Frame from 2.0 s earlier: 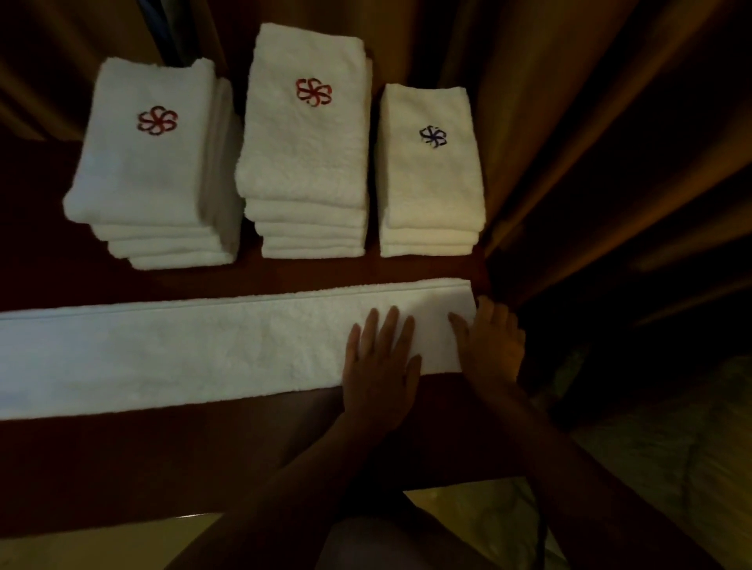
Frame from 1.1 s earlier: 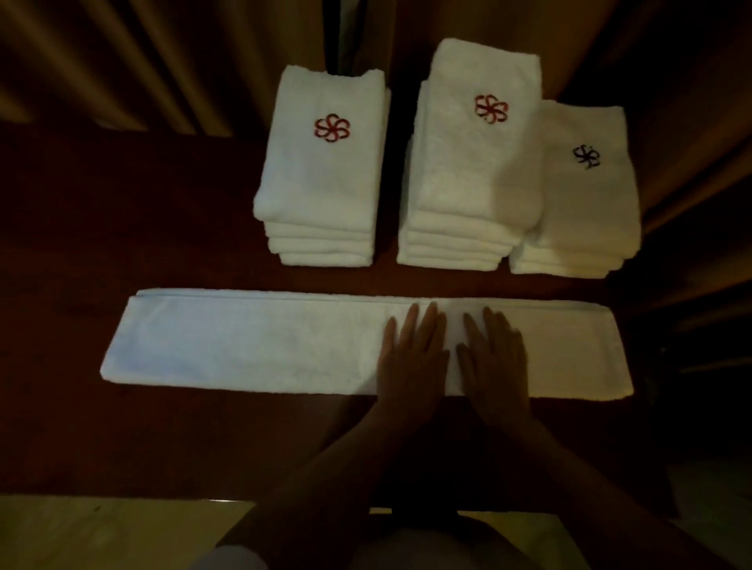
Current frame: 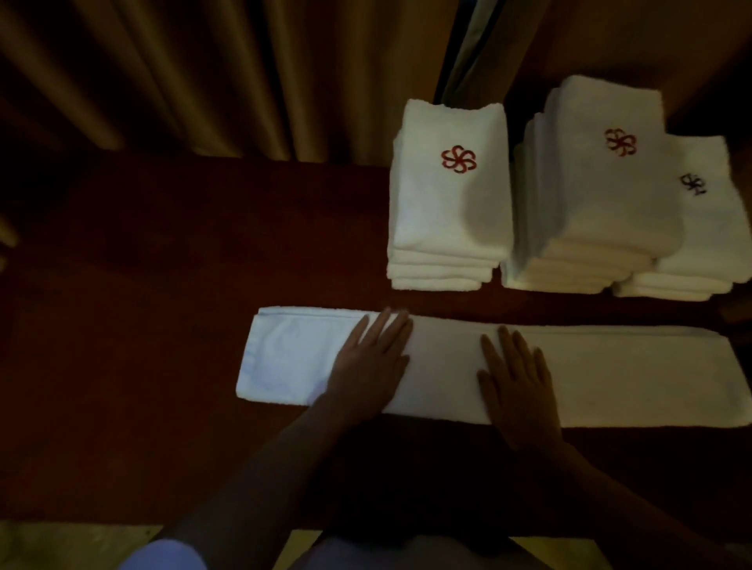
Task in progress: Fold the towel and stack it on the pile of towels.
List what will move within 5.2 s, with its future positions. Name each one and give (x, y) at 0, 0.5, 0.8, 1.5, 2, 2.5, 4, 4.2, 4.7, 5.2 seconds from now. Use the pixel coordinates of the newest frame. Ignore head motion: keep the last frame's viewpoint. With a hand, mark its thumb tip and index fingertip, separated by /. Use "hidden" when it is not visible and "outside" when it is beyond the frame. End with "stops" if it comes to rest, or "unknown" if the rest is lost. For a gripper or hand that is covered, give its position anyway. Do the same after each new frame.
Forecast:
white towel with purple flower: (476, 371) (476, 371) (481, 377) (488, 377) (435, 384) (435, 400) (517, 370) (518, 373) (518, 377) (523, 388)
left hand: (403, 355)/(403, 321) (302, 314)/(301, 290) (279, 314)/(269, 313) (275, 310)/(268, 313) (260, 312)/(258, 310) (256, 336)/(225, 321) (396, 394)/(366, 343) (406, 398)/(385, 339) (424, 322)/(418, 298) (437, 347)/(431, 342)
right hand: (483, 369)/(489, 338) (487, 371)/(494, 343) (370, 353)/(381, 335) (369, 326)/(380, 319) (268, 327)/(233, 293) (264, 345)/(246, 343) (508, 346)/(529, 306) (511, 360)/(523, 335) (511, 367)/(523, 350) (528, 370)/(534, 353)

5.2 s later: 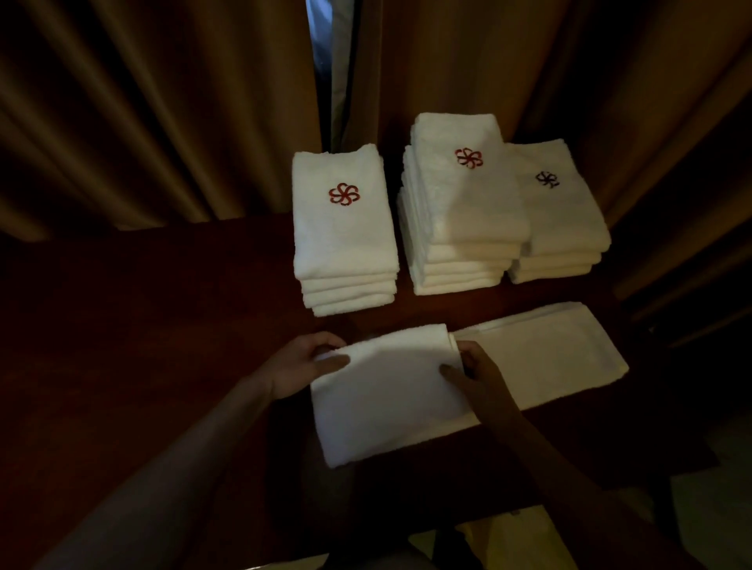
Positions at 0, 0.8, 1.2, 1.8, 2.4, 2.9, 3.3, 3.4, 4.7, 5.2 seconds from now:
white towel with purple flower: (441, 382) (444, 385) (440, 388) (459, 390) (469, 391) (470, 389) (488, 389) (466, 395) (417, 379) (418, 383)
left hand: (349, 359)/(348, 357) (353, 372)/(329, 371) (356, 381)/(333, 353) (414, 407)/(392, 375) (467, 402)/(438, 378) (480, 400)/(445, 361) (464, 372)/(448, 356) (429, 358)/(425, 352) (340, 366)/(349, 376) (362, 366)/(341, 366)
right hand: (440, 364)/(445, 347) (443, 371)/(456, 350) (445, 372)/(457, 334) (442, 395)/(441, 360) (574, 359)/(594, 343) (586, 351)/(588, 347) (539, 326)/(528, 306) (500, 328)/(494, 307) (450, 369)/(460, 341) (452, 396)/(452, 362)

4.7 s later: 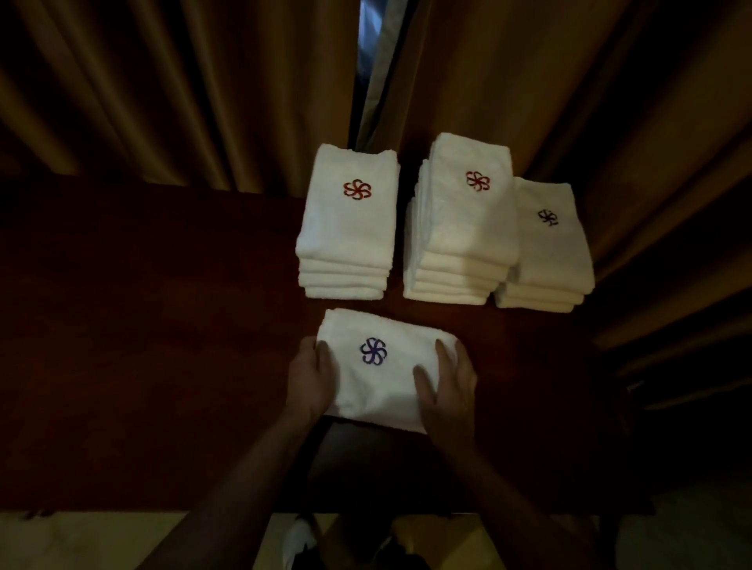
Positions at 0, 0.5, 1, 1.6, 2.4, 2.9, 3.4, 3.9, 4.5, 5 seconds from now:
white towel with purple flower: (388, 370) (389, 375) (384, 376) (388, 386) (473, 436) (547, 405) (602, 291) (578, 207) (554, 217) (553, 219)
left hand: (320, 343)/(326, 354) (340, 348)/(321, 345) (318, 343)/(315, 350) (318, 348)/(316, 347) (451, 378)/(410, 382) (524, 370)/(509, 345) (579, 248)/(556, 244) (548, 176)/(539, 174) (528, 190)/(516, 192) (538, 190)/(517, 197)
right hand: (420, 369)/(436, 346) (418, 395)/(425, 364) (417, 404)/(428, 369) (381, 356)/(382, 326) (479, 395)/(491, 389) (561, 366)/(564, 365) (630, 274)/(624, 270) (595, 190)/(586, 195) (575, 200)/(571, 205) (580, 196)/(573, 194)

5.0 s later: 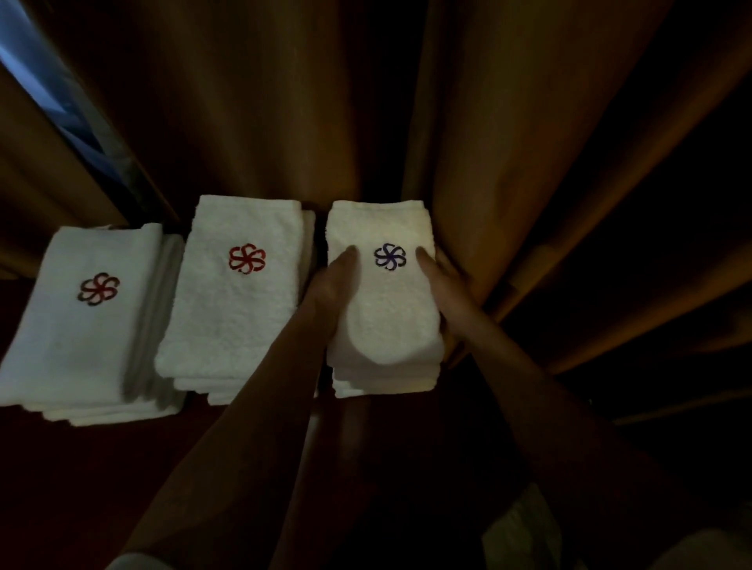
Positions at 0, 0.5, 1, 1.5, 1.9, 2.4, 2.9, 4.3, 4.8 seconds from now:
left hand: (360, 247)/(353, 251) (357, 218)/(327, 215) (352, 226)/(345, 234) (337, 259)/(344, 262) (336, 262)/(339, 270) (329, 321)/(337, 334) (284, 418)/(299, 410) (187, 361)/(219, 366) (196, 272)/(210, 267)
right hand: (414, 250)/(419, 240) (413, 222)/(427, 207) (405, 222)/(416, 223) (438, 276)/(427, 287) (431, 288)/(410, 292) (440, 339)/(427, 350) (328, 400)/(326, 422) (304, 333)/(300, 336) (267, 281)/(293, 264)

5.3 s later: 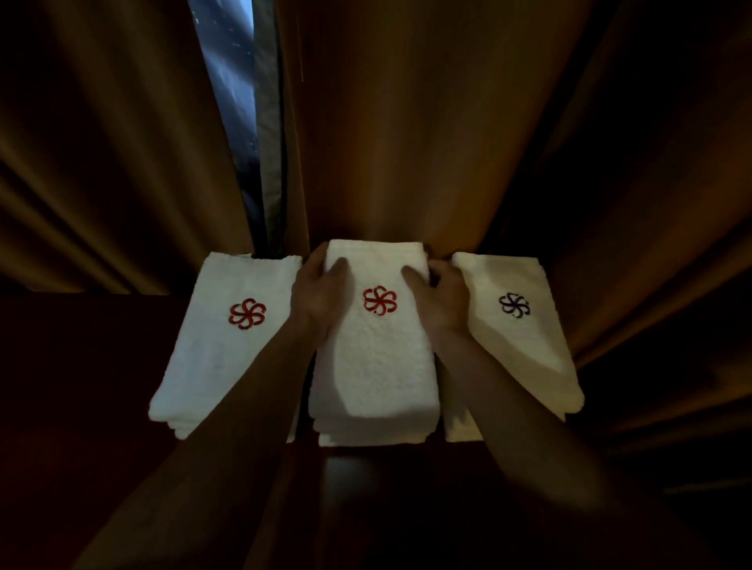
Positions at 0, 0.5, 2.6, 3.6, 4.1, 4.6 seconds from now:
left hand: (338, 255)/(335, 246) (343, 245)/(336, 257) (332, 326)/(353, 333) (318, 364)/(334, 380) (293, 399)/(289, 429) (195, 371)/(209, 367)
right hand: (407, 266)/(413, 266) (419, 262)/(424, 261) (430, 294)/(404, 313) (436, 340)/(428, 351) (388, 375)/(397, 350) (242, 362)/(258, 327)

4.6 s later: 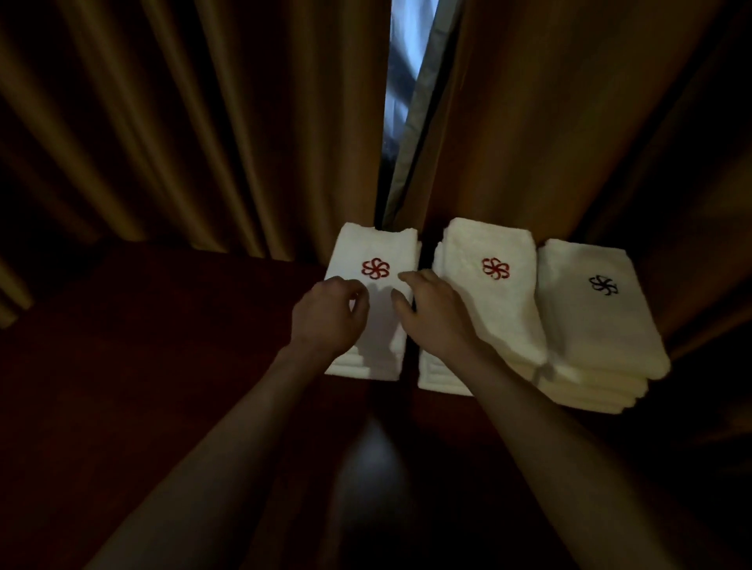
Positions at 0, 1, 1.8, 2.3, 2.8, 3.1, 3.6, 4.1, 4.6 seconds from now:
left hand: (361, 290)/(365, 292) (351, 226)/(352, 230) (352, 253)/(364, 265) (326, 273)/(357, 286) (327, 278)/(356, 290) (323, 265)/(353, 285) (360, 231)/(361, 247) (357, 238)/(369, 243) (354, 233)/(350, 247)
right hand: (393, 289)/(399, 269) (412, 232)/(417, 243) (398, 253)/(410, 263) (422, 268)/(404, 279) (414, 294)/(395, 300) (413, 275)/(402, 294) (421, 239)/(434, 254) (411, 239)/(431, 257) (411, 235)/(418, 256)

